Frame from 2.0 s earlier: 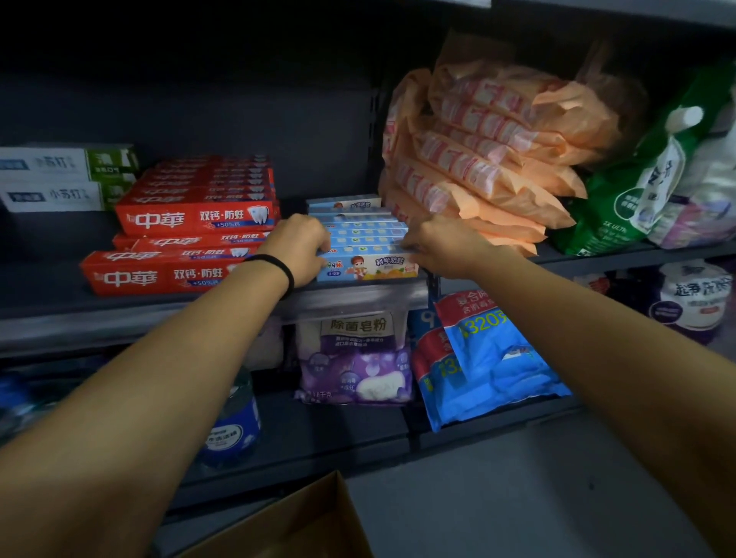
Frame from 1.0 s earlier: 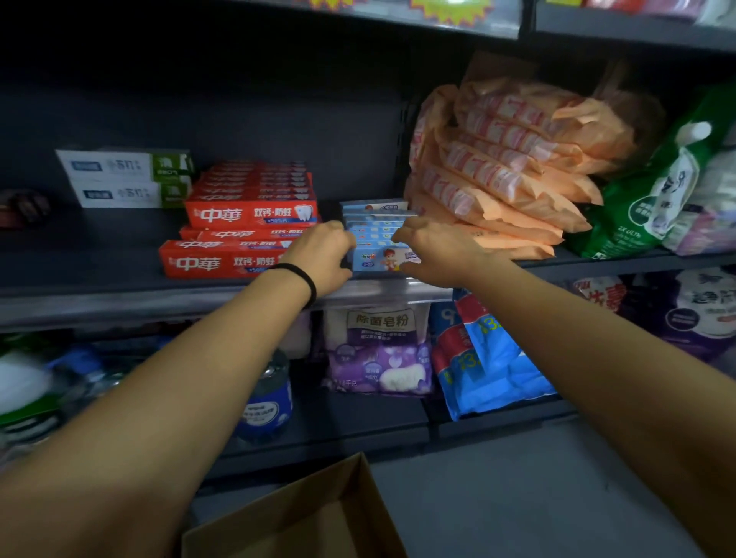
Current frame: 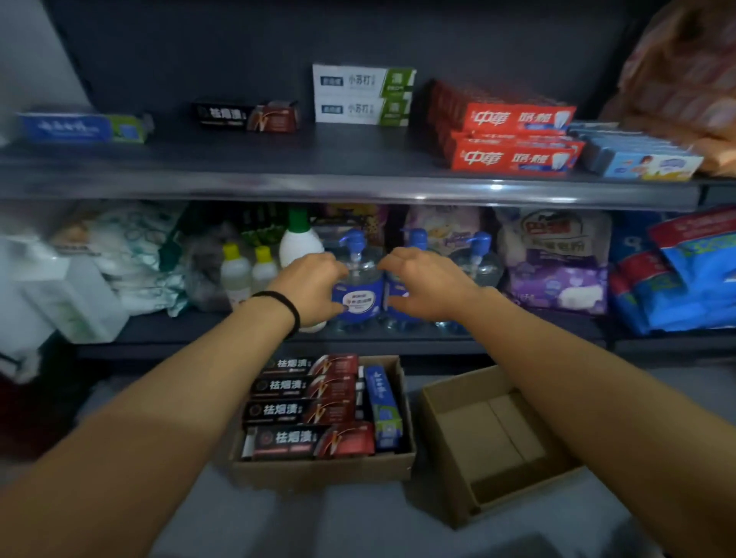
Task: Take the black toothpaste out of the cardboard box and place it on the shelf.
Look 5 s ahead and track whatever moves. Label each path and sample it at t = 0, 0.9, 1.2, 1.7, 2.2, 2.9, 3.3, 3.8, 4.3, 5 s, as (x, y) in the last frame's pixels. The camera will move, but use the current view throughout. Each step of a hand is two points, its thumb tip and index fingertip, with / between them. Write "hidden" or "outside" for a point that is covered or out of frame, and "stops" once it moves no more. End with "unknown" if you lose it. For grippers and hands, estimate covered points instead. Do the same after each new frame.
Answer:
black and red toothpaste box: (308, 439) (308, 439) (308, 439) (308, 439) (305, 439) (334, 375) (339, 356) (327, 355) stops
left hand: (345, 303)/(343, 276) (306, 401)/(312, 370) (306, 413)/(311, 388) (292, 428)/(303, 394) (288, 423)/(298, 387) (278, 410)/(290, 372) (291, 420)/(297, 388) (291, 423)/(298, 399) (291, 426)/(300, 395) (286, 429)/(300, 402)
right hand: (385, 295)/(378, 260) (357, 393)/(354, 354) (356, 406)/(358, 370) (349, 450)/(338, 410) (348, 443)/(342, 413) (377, 393)/(375, 365) (376, 375)/(378, 352) (361, 375)/(367, 351) (356, 377)/(361, 355) (363, 375)/(366, 354)

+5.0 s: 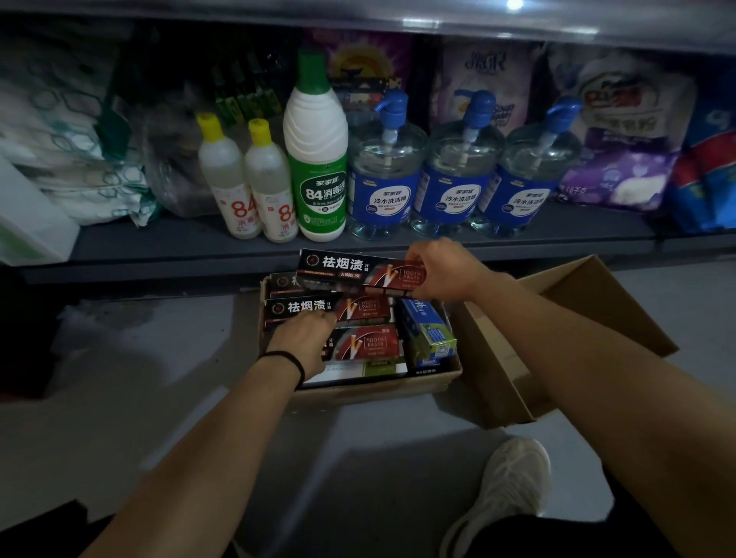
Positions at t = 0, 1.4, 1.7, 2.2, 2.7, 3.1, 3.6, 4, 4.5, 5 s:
black and red toothpaste box: (361, 272) outside outside outside outside outside outside stops
black and red toothpaste box: (339, 344) outside outside outside outside outside outside outside outside outside
left hand: (319, 356)/(330, 325) outside outside outside outside outside outside outside outside outside
right hand: (407, 293)/(408, 267) outside outside outside outside outside outside outside outside outside

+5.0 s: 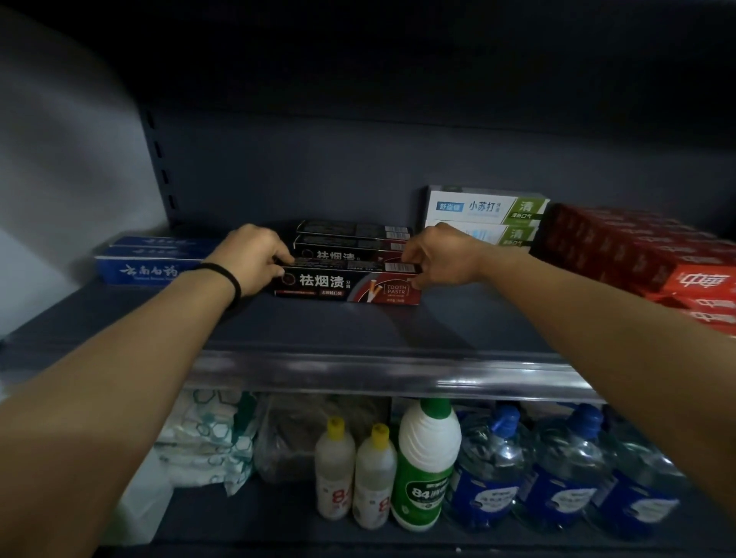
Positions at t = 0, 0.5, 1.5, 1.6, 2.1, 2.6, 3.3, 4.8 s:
black and red toothpaste box: (346, 282) (353, 273) (351, 262) stops
left hand: (280, 269)/(291, 255) (292, 259)/(302, 246) (338, 297)/(344, 253) (360, 327)/(366, 275) outside/(432, 519) outside outside outside
right hand: (411, 284)/(403, 260) (417, 273)/(413, 255) (434, 301)/(425, 257) (444, 323)/(433, 269) outside/(485, 481) outside outside outside

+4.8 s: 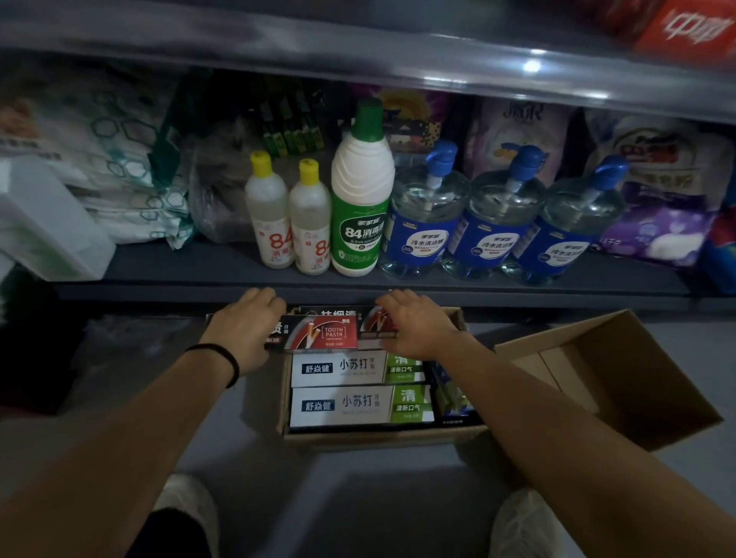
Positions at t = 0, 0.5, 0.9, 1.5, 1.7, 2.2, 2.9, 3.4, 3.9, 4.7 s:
black and red toothpaste box: (287, 331) (290, 330) (286, 328) (284, 253) (265, 200) outside outside outside outside outside
black and red toothpaste box: (354, 316) (360, 326) (360, 323) (400, 239) (417, 174) outside outside outside outside outside
left hand: (271, 342)/(283, 312) (272, 340)/(283, 313) (267, 338)/(278, 310) (249, 268)/(261, 216) (230, 216)/(236, 145) outside outside outside outside outside
right hand: (378, 338)/(375, 294) (376, 341)/(373, 305) (379, 340)/(379, 308) (445, 273)/(451, 228) (482, 215)/(495, 165) outside outside outside outside outside

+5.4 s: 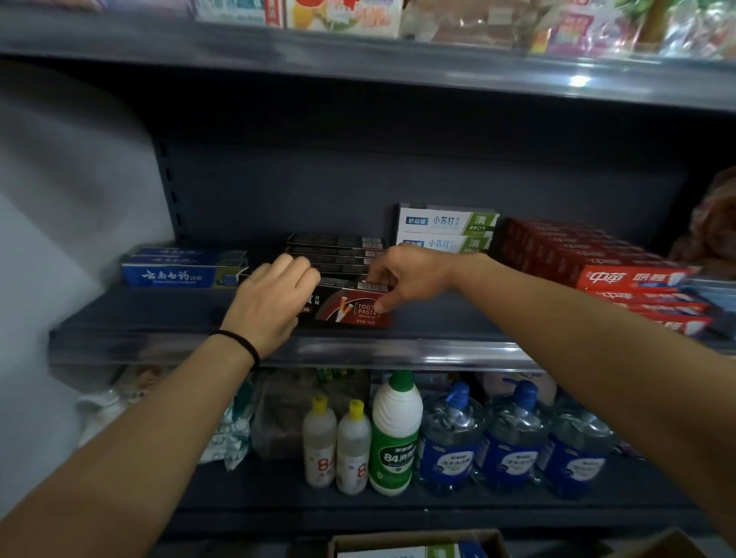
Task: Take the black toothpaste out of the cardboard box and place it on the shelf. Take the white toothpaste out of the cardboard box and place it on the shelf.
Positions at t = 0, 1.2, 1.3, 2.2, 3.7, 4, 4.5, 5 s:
black and red toothpaste box: (319, 304) (335, 296) stops
left hand: (278, 329)/(301, 294) (282, 292)/(290, 270) (282, 291)/(290, 269) (375, 403)/(376, 343) outside outside outside outside/(360, 556)
right hand: (375, 307)/(372, 286) (383, 300)/(381, 276) (383, 298)/(382, 276) (411, 386)/(406, 332) outside/(441, 549) outside/(439, 550) outside/(445, 548) outside/(458, 522)

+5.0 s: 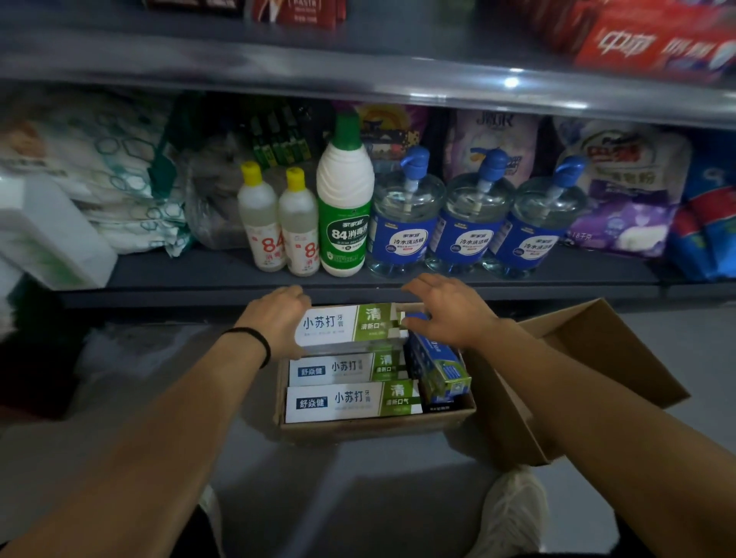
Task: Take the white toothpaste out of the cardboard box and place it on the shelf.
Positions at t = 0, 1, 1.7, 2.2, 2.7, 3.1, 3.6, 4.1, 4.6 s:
white and green toothpaste box: (331, 324) (283, 306) (284, 304) (289, 267) (356, 90) outside outside outside outside
white and green toothpaste box: (348, 329) (344, 334) (345, 338) (369, 303) (455, 184) outside outside outside (429, 0)
left hand: (306, 351)/(306, 313) (253, 339)/(258, 302) (253, 339)/(258, 302) (246, 307)/(252, 260) (257, 170)/(275, 72) outside outside outside outside
right hand: (401, 318)/(403, 285) (362, 345)/(360, 307) (361, 349)/(364, 319) (394, 326)/(398, 287) (530, 223)/(531, 148) (715, 24)/outside outside outside (480, 17)/outside

